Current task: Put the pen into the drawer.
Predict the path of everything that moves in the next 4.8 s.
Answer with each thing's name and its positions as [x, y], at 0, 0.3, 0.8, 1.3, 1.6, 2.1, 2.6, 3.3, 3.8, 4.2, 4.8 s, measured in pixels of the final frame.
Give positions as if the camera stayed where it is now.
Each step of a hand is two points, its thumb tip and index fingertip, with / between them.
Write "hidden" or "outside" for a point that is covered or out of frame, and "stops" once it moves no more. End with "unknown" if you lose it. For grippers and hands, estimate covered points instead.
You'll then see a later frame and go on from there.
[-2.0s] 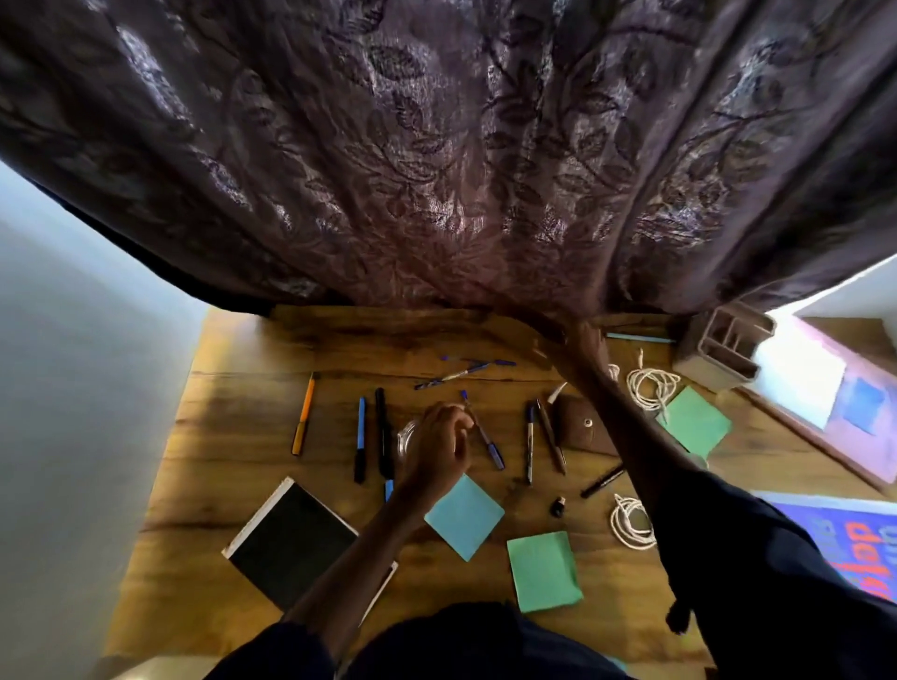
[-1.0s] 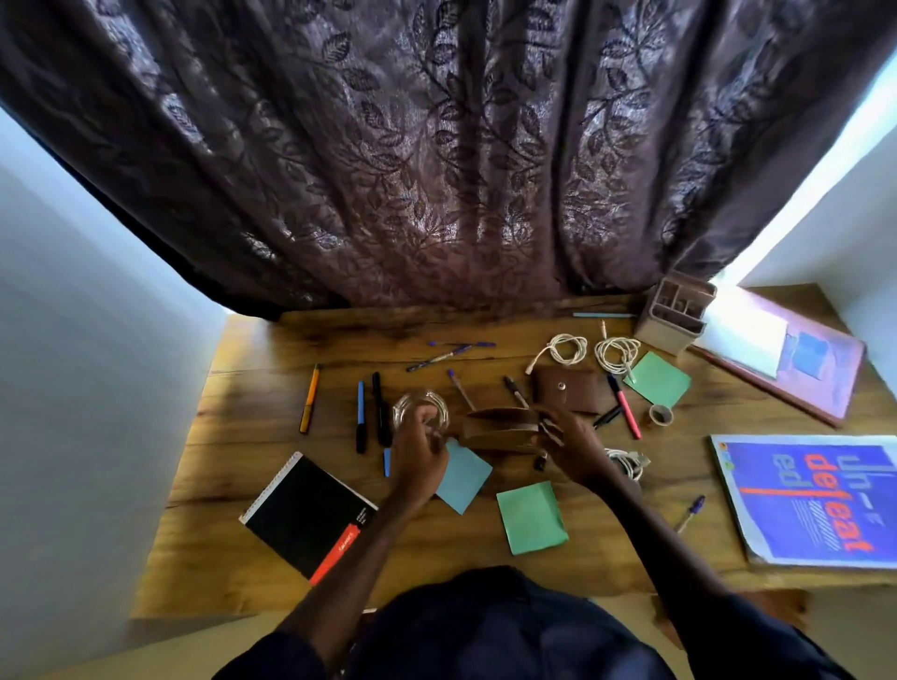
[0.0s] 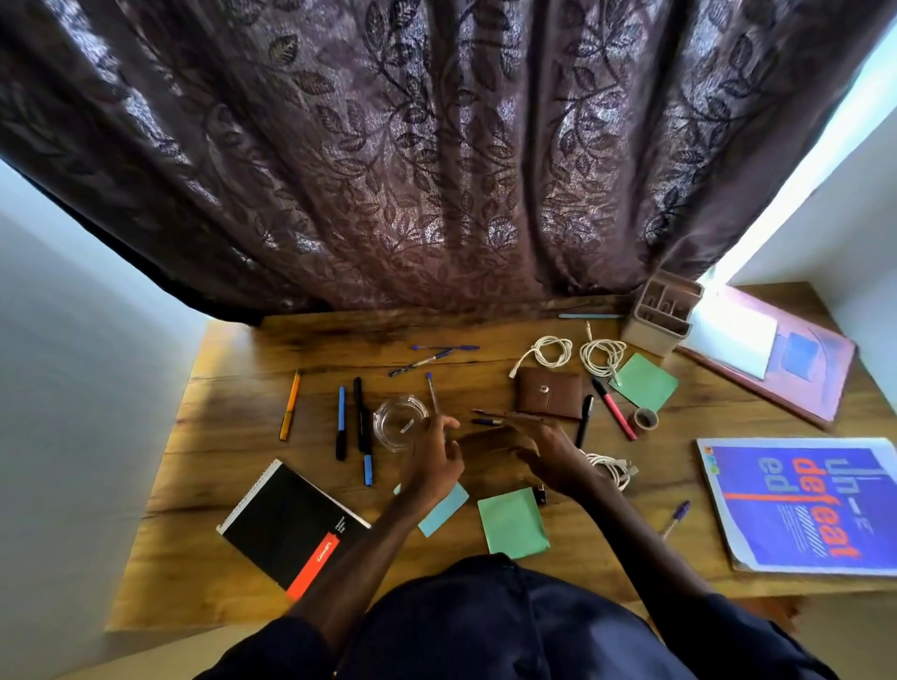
wooden napkin holder: [491, 443] [490, 438] [498, 438] [510, 436] stops
white paper napkin: [733, 334] [733, 334] [733, 334] [733, 334] [733, 334] [733, 334] [739, 327] [739, 323] [780, 323] [653, 346] [563, 385]
left hand: [455, 444]/[456, 423] [458, 443]/[460, 421] [462, 435]/[465, 418] [536, 410]/[523, 422] [561, 403]/[568, 395] [722, 362]/[725, 346] [716, 379]/[725, 349] [724, 366]/[725, 353] [700, 383]/[693, 371] [624, 366]/[626, 360] [533, 383]/[527, 378]
right hand: [518, 454]/[507, 416] [515, 447]/[510, 410] [538, 444]/[553, 401] [600, 430]/[608, 432] [648, 389]/[649, 419] [762, 363]/[763, 362] [753, 345]/[774, 356] [757, 331]/[763, 345] [789, 329]/[791, 332] [685, 353]/[702, 358] [613, 359]/[611, 359]

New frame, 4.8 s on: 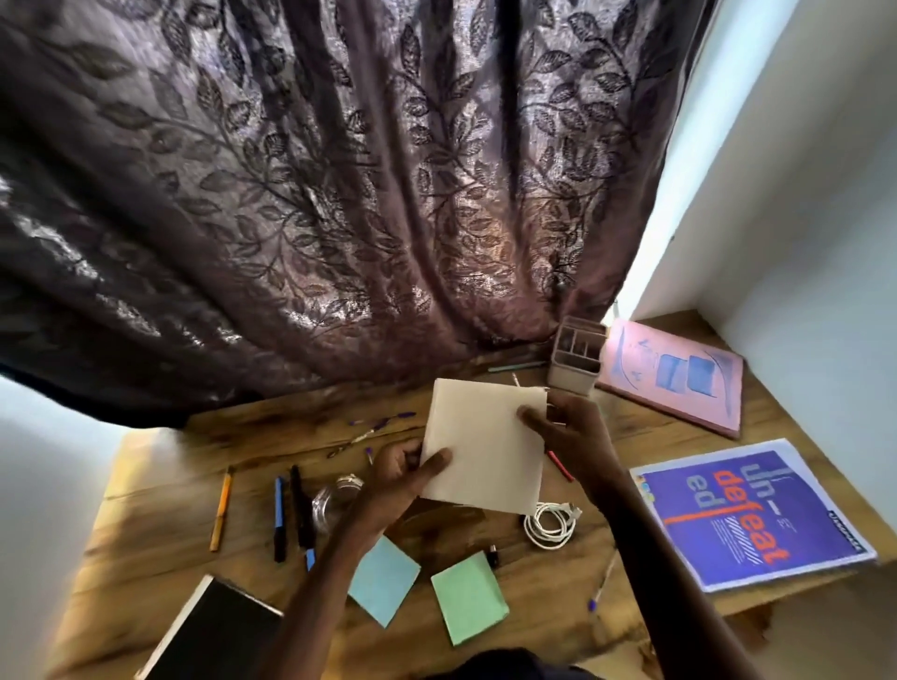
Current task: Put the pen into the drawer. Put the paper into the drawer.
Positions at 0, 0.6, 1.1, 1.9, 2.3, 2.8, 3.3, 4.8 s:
white paper napkin: [485, 444] [480, 429] [485, 426] [476, 438] [483, 439] [457, 428] [452, 433] [461, 464]
left hand: [453, 448]/[450, 443] [437, 453]/[435, 448] [432, 452]/[433, 444] [420, 448]/[433, 452] [441, 462]/[439, 456] [458, 454]/[457, 448] [456, 453]/[456, 449] [457, 450]/[453, 431]
right hand: [524, 412]/[524, 412] [525, 386]/[526, 388] [532, 389]/[534, 397] [509, 404]/[503, 397] [523, 402]/[516, 397] [460, 459]/[458, 445] [467, 461]/[462, 447] [460, 468]/[465, 448]

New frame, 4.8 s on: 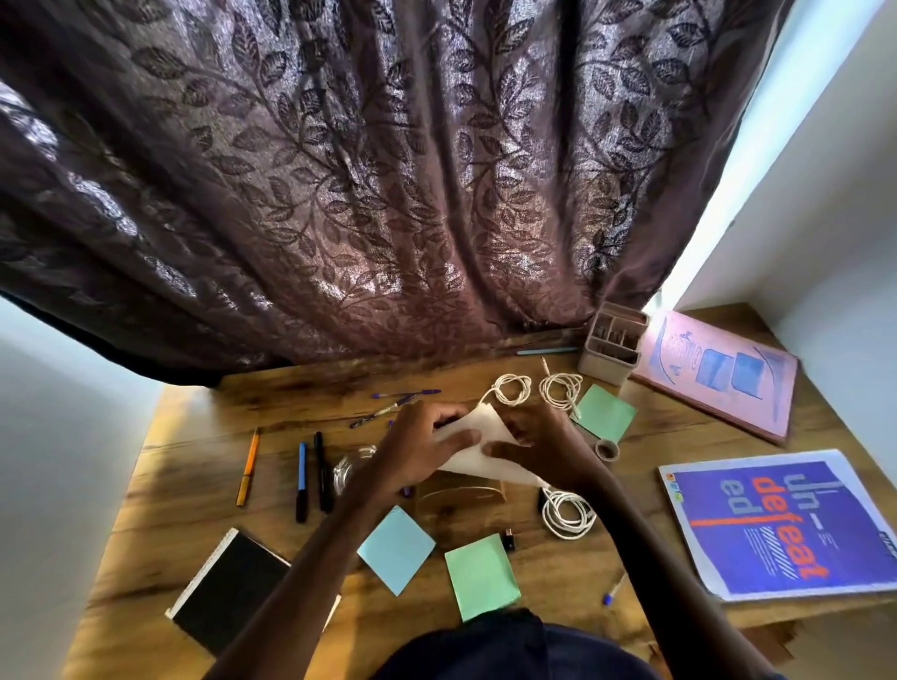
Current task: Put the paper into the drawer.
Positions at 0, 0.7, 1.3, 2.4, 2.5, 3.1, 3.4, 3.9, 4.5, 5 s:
wooden napkin holder: [462, 491] [462, 491] [457, 490] [454, 487] [457, 471] [415, 421] [352, 438] [237, 433] [182, 441] [184, 449]
white paper napkin: [484, 446] [462, 465] [456, 474] [454, 466] [453, 446] [397, 411] [328, 438] [203, 435] [144, 440] [145, 460]
left hand: [480, 431]/[478, 411] [452, 461]/[450, 443] [430, 473]/[434, 454] [422, 472]/[406, 443] [425, 466]/[398, 437] [425, 465]/[401, 420] [346, 475]/[329, 439] [223, 462]/[194, 458] [172, 466]/[118, 466] [261, 475]/[219, 448]
right hand: [482, 450]/[488, 430] [473, 462]/[478, 448] [485, 482]/[485, 467] [476, 488]/[478, 455] [467, 473]/[477, 441] [374, 423]/[420, 399] [318, 438]/[346, 428] [236, 447]/[249, 442] [263, 455]/[270, 450] [343, 477]/[344, 472]

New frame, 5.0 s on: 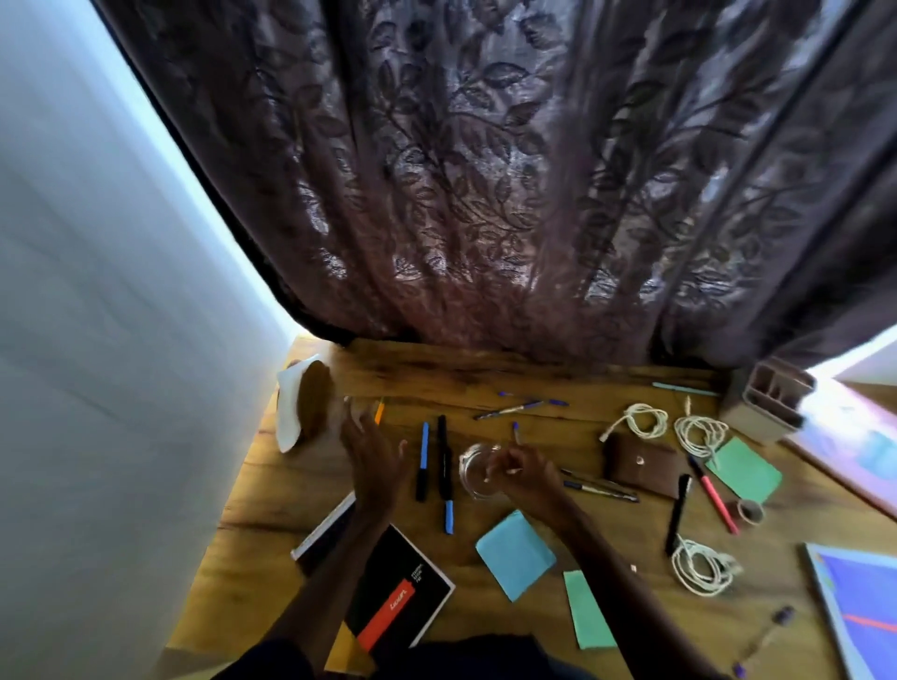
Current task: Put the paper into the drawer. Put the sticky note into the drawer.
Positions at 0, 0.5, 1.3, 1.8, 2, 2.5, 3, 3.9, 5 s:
left hand: [406, 448]/[373, 411] [506, 484]/[484, 467] [628, 569]/[631, 550] outside outside outside outside outside outside
right hand: [490, 471]/[489, 466] [555, 529]/[557, 537] [777, 661]/[769, 656] outside outside outside outside outside outside

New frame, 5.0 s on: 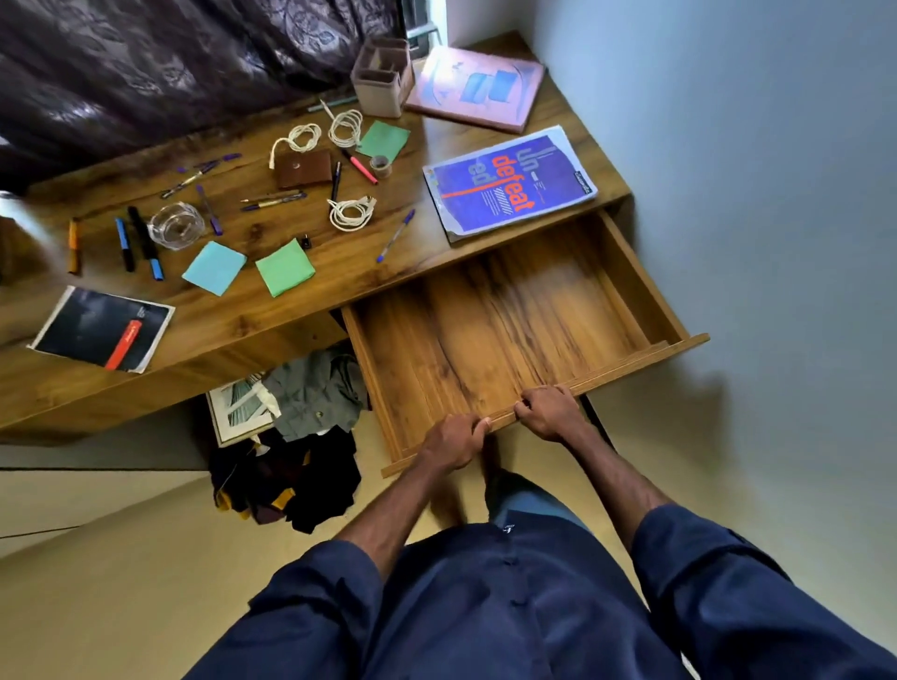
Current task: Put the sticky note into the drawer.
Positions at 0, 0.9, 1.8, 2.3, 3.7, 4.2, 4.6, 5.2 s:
wooden desk drawer: [512, 329] [524, 354] [548, 361] stops
small black USB adapter: [304, 241] [304, 241] [304, 241] [304, 241] hidden [302, 235] [278, 223] [307, 258]
left hand: [489, 417]/[484, 427] [521, 492]/[513, 505] [340, 442]/[353, 440] [215, 383]/[234, 381] [277, 260]/[276, 234] [270, 260]/[273, 235] [269, 225]/[275, 228] [314, 251]/[318, 256]
right hand: [520, 401]/[529, 409] [554, 468]/[560, 473] [390, 436]/[390, 434] [279, 384]/[280, 394] [298, 225]/[307, 230] [297, 241]/[299, 241] [276, 238]/[271, 222] [304, 261]/[311, 254]

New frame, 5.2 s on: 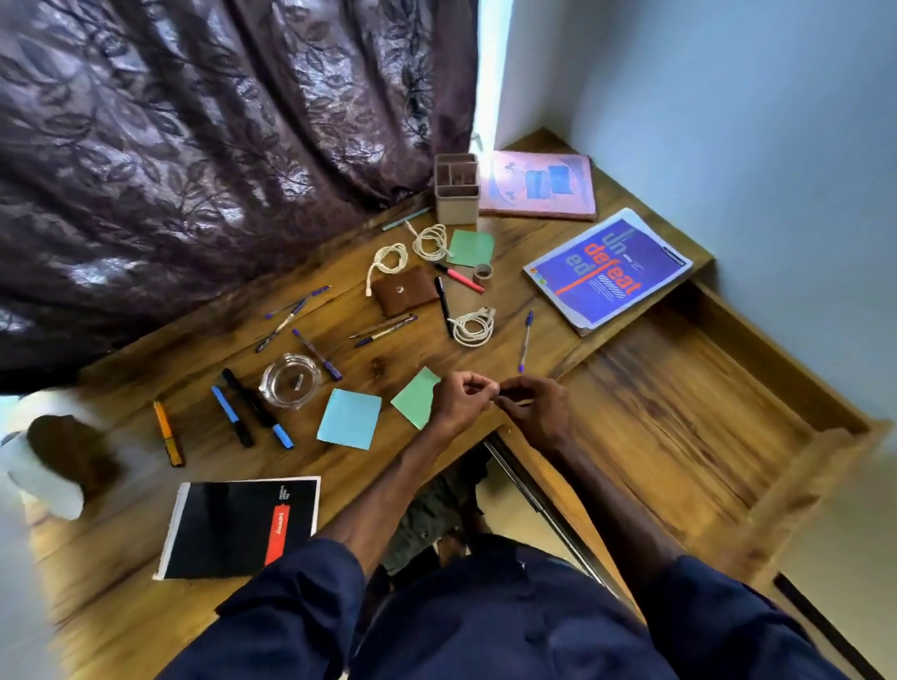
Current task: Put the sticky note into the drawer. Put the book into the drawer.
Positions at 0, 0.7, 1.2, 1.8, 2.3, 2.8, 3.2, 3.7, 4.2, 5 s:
small black USB adapter: [498, 395] [552, 429] [554, 431] [548, 433] [542, 434] hidden hidden hidden hidden hidden
clear glass ashtray: [292, 381] [292, 381] [292, 381] [292, 381] [292, 381] [292, 381] [295, 376] [175, 439] [114, 509] [97, 527]
left hand: [496, 385]/[491, 387] [520, 428]/[519, 399] [519, 428]/[517, 397] [511, 421]/[512, 400] [375, 407]/[377, 396] [268, 388]/[259, 408] [278, 376]/[261, 396] [139, 458]/[147, 486] [87, 539]/[86, 555] [46, 550]/[54, 562]
right hand: [497, 400]/[499, 390] [557, 437]/[552, 437] [556, 440]/[555, 438] [531, 400]/[546, 406] [400, 386]/[413, 383] [328, 381]/[331, 379] [316, 375]/[314, 371] [188, 402]/[184, 399] [181, 432]/[175, 432] [186, 434]/[179, 435]

